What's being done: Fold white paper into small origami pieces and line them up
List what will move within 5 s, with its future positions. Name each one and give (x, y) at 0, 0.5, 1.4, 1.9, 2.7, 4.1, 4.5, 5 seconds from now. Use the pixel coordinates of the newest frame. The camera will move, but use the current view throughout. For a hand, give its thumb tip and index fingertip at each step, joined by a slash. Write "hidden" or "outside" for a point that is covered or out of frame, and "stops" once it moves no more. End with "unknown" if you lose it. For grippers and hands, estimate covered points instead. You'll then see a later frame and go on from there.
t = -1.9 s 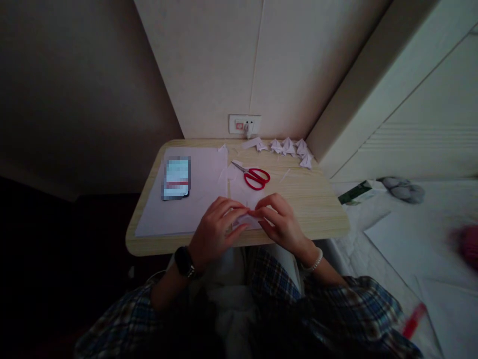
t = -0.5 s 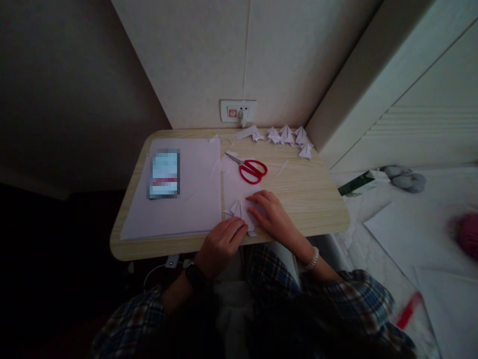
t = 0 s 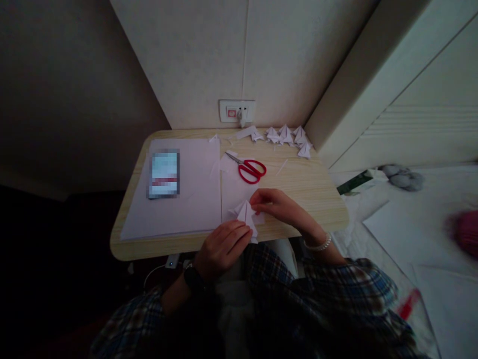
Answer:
left hand: (246, 240)/(253, 234) (242, 234)/(249, 225) (244, 231)/(250, 223) (243, 232)/(244, 231) (243, 224)/(244, 229) (246, 228)/(241, 213) (242, 213)/(243, 207) (241, 226)/(255, 220)
right hand: (253, 207)/(252, 208) (256, 208)/(254, 207) (258, 233)/(255, 233) (253, 232)/(254, 233) (255, 223)/(252, 228) (256, 228)/(262, 225) (266, 213)/(265, 214) (265, 249)/(250, 234)

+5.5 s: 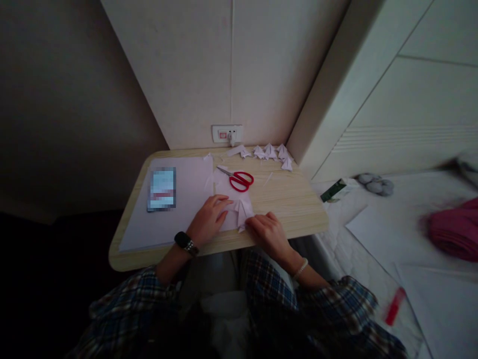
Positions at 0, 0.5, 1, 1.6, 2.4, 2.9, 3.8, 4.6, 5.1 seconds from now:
white origami frog: (242, 213) (272, 187) (272, 188) (276, 191) (270, 183) (267, 180) (264, 176) (264, 176) (257, 164)
left hand: (226, 210)/(234, 203) (216, 196)/(223, 198) stops
right hand: (250, 224)/(249, 227) (275, 195)/(273, 198) (278, 205)/(273, 197) (280, 210)/(274, 200) (281, 209)/(275, 197) (279, 200)/(273, 188) (277, 198)/(272, 187) (272, 189)/(265, 175) (267, 183)/(260, 174)

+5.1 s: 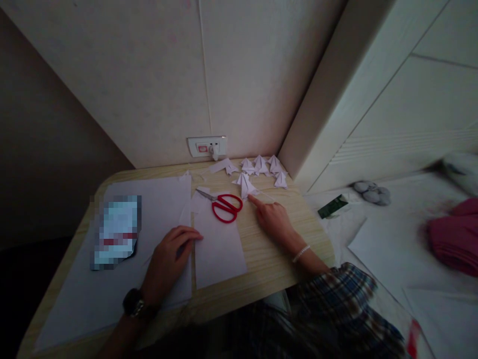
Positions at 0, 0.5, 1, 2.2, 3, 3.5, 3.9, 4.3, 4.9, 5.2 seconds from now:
white origami frog: (246, 185) (242, 182) (245, 182) (273, 203) (256, 222) (256, 220) (248, 242) (248, 245) (246, 258) (225, 250)
left hand: (194, 240)/(202, 240) (193, 240)/(201, 240) (193, 240)/(202, 240) (193, 241)/(202, 241) (193, 241)/(203, 242) (192, 241)/(202, 241) (235, 252)/(236, 228) (243, 252)/(239, 249) (248, 258)/(241, 253) (224, 255)/(219, 253)
right hand: (259, 209)/(250, 196) (259, 209)/(251, 197) (247, 197)/(247, 192) (274, 229)/(270, 227) (278, 229)/(273, 221) (254, 233)/(257, 213) (257, 237)/(252, 235) (259, 244)/(257, 247) (252, 256)/(258, 270) (238, 272)/(239, 277)

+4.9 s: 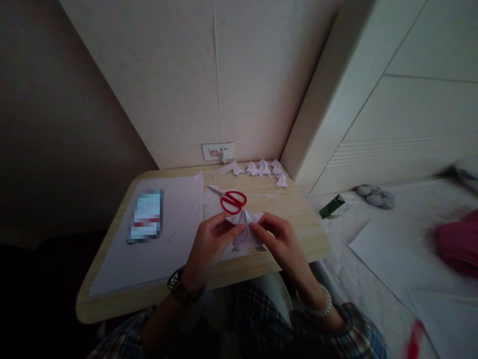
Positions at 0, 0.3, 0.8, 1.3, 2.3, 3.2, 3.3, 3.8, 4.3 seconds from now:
white origami frog: (246, 229) (229, 222) (222, 230) (224, 230) (218, 235) (224, 234) (224, 232) (228, 228) (224, 230)
left hand: (247, 225)/(242, 224) (229, 221)/(226, 221) (220, 225)/(219, 222) (228, 250)/(224, 234) (224, 252)/(221, 233) (229, 249)/(224, 237) (228, 247)/(224, 235) (221, 243)/(219, 238) (217, 253)/(217, 242)
right hand: (249, 224)/(254, 236) (239, 232)/(240, 239) (224, 247)/(226, 255) (224, 243)/(232, 259) (229, 242)/(232, 266) (225, 247)/(232, 258) (224, 246)/(231, 258) (228, 240)/(234, 252) (225, 247)/(228, 253)

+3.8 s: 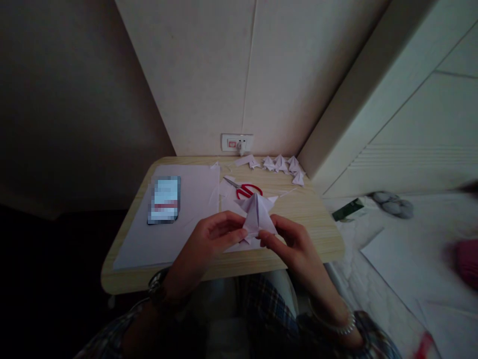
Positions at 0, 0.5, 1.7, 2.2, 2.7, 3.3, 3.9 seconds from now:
white origami frog: (258, 218) (255, 220) (258, 217) (275, 188) (282, 175) stops
left hand: (251, 232)/(248, 227) (248, 242)/(247, 231) (247, 231)/(248, 227) (248, 210)/(246, 211) (225, 184)/(225, 186) (213, 186)/(214, 190) (228, 206)/(232, 197)
right hand: (258, 231)/(262, 242) (254, 236)/(256, 243) (256, 232)/(254, 240) (277, 197)/(277, 202) (289, 179)/(293, 178) (242, 190)/(244, 187) (256, 189)/(256, 186)

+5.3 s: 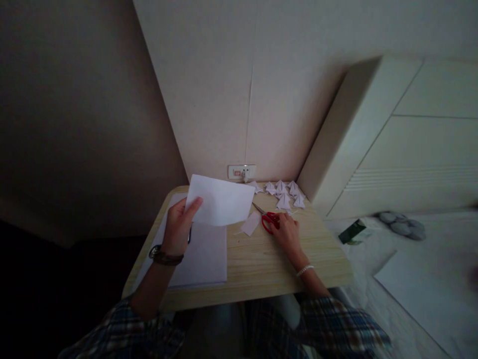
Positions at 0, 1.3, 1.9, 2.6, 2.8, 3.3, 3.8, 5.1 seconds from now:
red-handled scissors: (267, 216) (269, 233) (269, 233) hidden hidden hidden hidden hidden
white paper strip: (220, 200) (239, 204) (257, 256) (255, 231) (262, 225) (254, 239) (245, 245) (253, 249)
left hand: (204, 198)/(206, 197) (202, 200)/(204, 200) (235, 223)/(244, 220) (245, 217)/(238, 224) (250, 215)/(241, 226) (244, 211)/(240, 226) (255, 224)/(257, 213) (253, 229)/(254, 223)
right hand: (273, 221)/(272, 218) (275, 212)/(272, 213) (277, 224)/(277, 226) (297, 211)/(271, 200) (284, 217)/(279, 196) (275, 232)/(264, 209) (259, 238)/(245, 215) (252, 206)/(254, 212)

